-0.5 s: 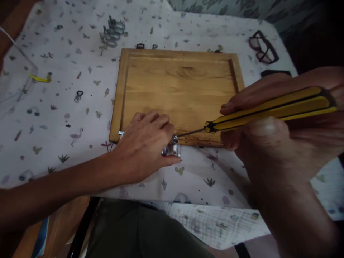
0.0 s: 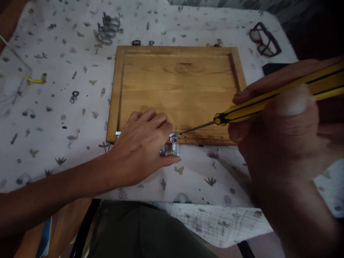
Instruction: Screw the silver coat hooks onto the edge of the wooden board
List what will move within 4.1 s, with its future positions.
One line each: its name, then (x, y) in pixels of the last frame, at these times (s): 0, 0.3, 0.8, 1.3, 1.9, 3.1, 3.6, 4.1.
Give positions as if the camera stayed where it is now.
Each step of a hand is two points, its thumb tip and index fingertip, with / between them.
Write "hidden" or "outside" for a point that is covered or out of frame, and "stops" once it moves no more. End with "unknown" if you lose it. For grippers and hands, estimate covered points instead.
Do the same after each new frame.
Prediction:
left hand: (175, 156)/(165, 140) (176, 155)/(166, 138) (177, 159)/(165, 139) (171, 168)/(163, 137) (174, 159)/(166, 138) (178, 155)/(165, 140) stops

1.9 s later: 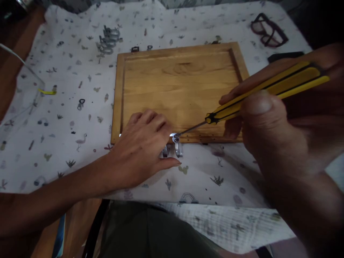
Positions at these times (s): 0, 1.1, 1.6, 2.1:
yellow and black screwdriver: (252, 99) hidden (248, 107) (244, 106)

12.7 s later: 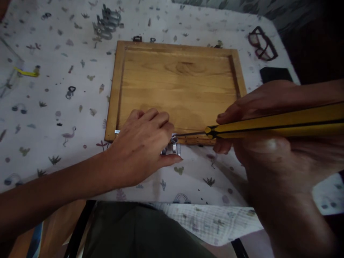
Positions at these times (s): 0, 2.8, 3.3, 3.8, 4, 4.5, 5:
yellow and black screwdriver: (263, 126) (260, 129) (259, 131) (256, 124) (257, 128) (260, 123) (262, 117)
right hand: (232, 133)/(237, 102) (220, 140)/(232, 123) (216, 146)/(220, 125) (221, 138)/(223, 113) (217, 140)/(227, 122) unknown

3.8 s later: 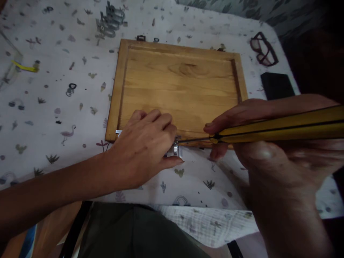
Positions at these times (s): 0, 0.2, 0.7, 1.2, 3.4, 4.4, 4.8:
yellow and black screwdriver: (266, 130) (267, 134) (269, 129) (271, 123) (272, 127) (273, 127) (274, 133)
right hand: (228, 143)/(231, 117) (223, 144)/(235, 126) unknown

